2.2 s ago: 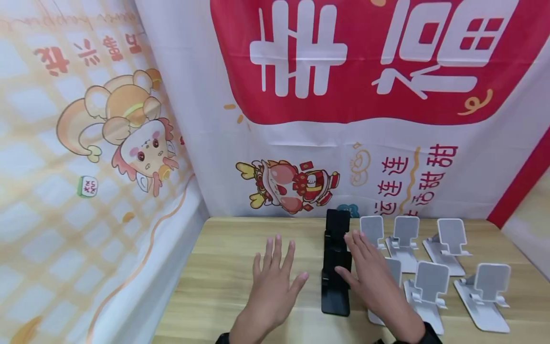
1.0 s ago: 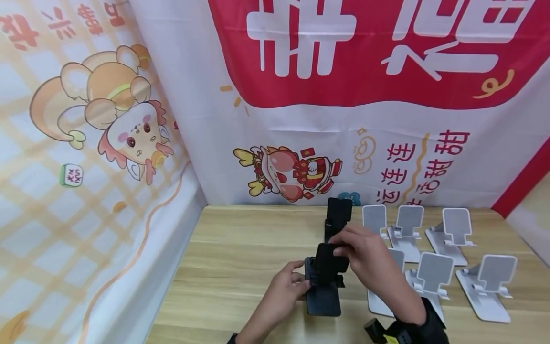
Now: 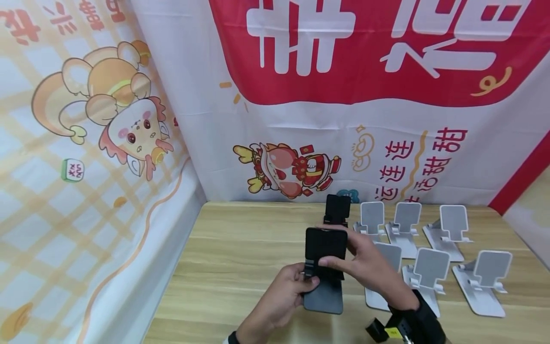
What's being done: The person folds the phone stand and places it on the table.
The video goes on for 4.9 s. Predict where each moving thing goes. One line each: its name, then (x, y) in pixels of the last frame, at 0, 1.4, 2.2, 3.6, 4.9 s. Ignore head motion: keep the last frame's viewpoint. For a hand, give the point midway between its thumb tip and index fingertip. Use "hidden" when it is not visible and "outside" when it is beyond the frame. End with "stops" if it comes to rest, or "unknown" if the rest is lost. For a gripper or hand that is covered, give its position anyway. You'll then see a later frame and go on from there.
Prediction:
black phone stand: (324, 269) (324, 274) (312, 268) (302, 263) (303, 261)
left hand: (318, 271) (315, 272) (304, 259) (290, 255) (291, 252)
right hand: (315, 240) (323, 241) (313, 259) (310, 250) (314, 252)

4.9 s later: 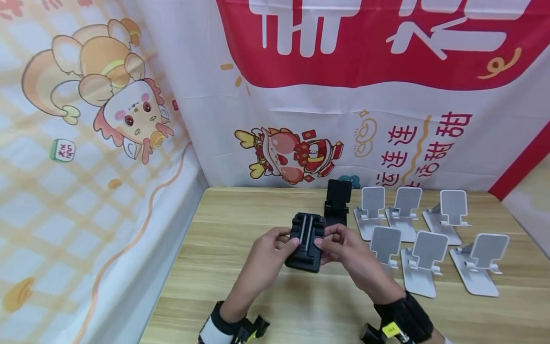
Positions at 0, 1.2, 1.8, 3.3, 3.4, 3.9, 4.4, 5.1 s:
black phone stand: (305, 242) (271, 224) (225, 209) (221, 217) stops
white phone stand: (383, 254) (383, 254) (379, 259) (335, 250) (327, 252) (322, 253) (322, 243) (323, 245)
left hand: (292, 233) (264, 234) (223, 220) (307, 242) (310, 248) (310, 254) (310, 246) (315, 246)
right hand: (315, 234) (332, 229) (365, 225) (340, 222) (333, 223) (323, 224) (315, 219) (317, 222)

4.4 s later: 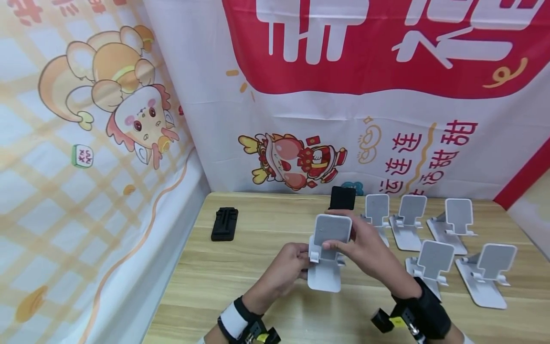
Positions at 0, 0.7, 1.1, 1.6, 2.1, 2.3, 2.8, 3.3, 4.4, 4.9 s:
white phone stand: (328, 252) (330, 254) (329, 252) (322, 255) (308, 239) (309, 239) (311, 242) (312, 243) (310, 243) (283, 236)
left hand: (314, 255) (320, 254) (318, 252) (312, 251) (297, 233) (297, 232) (298, 234) (298, 236) (299, 236) (270, 231)
right hand: (321, 227) (322, 230) (324, 221) (325, 232) (306, 261) (307, 252) (316, 229) (316, 234) (316, 233) (389, 230)

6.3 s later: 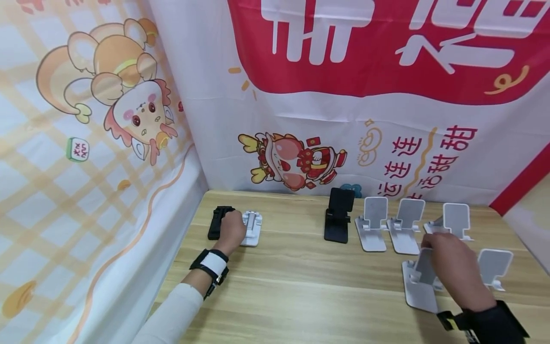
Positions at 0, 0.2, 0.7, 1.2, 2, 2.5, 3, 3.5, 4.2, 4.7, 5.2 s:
white phone stand: (423, 278) (423, 278) (394, 257) (340, 268) (340, 257) (341, 261) (336, 255) (328, 252) (317, 238) (321, 243) (325, 246)
left hand: (237, 224) (237, 225) (292, 231) (325, 260) (325, 254) (327, 257) (323, 248) (315, 240) (302, 227) (306, 228) (306, 229)
right hand: (424, 250) (424, 249) (401, 234) (349, 238) (334, 227) (335, 232) (335, 223) (329, 243) (316, 243) (327, 232) (327, 236)

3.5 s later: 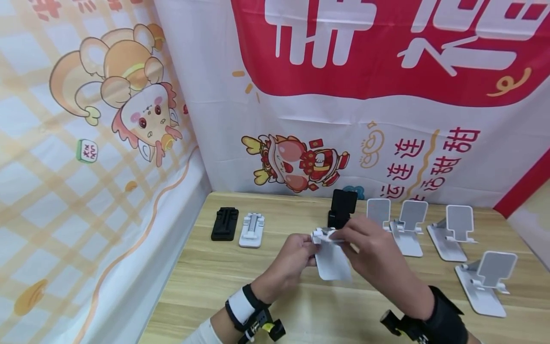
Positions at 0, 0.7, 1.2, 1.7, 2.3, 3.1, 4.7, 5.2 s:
white phone stand: (331, 252) (319, 239) (324, 244) (327, 246) (326, 246) (323, 238) (273, 222) (281, 223)
left hand: (317, 241) (304, 228) (308, 229) (308, 230) (313, 232) (318, 240) (277, 237) (283, 236)
right hand: (332, 244) (318, 244) (329, 233) (330, 237) (328, 240) (326, 240) unknown

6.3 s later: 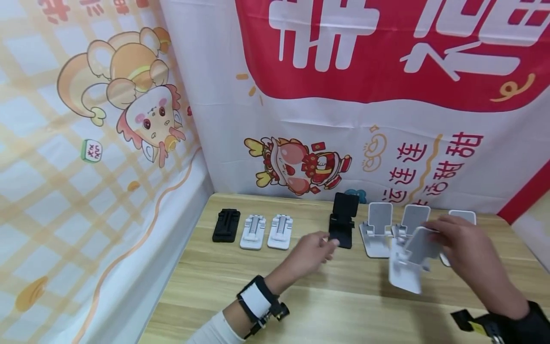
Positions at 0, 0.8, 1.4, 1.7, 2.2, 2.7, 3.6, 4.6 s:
white phone stand: (412, 259) (347, 254) (345, 252) (347, 251) (339, 249) (329, 243) (324, 237) (326, 240)
left hand: (328, 237) (335, 255) (336, 252) (338, 253) (329, 248) (320, 241) (313, 232) (316, 234)
right hand: (424, 234) (352, 224) (341, 228) (343, 226) (344, 225) (329, 249) (331, 231) (331, 236)

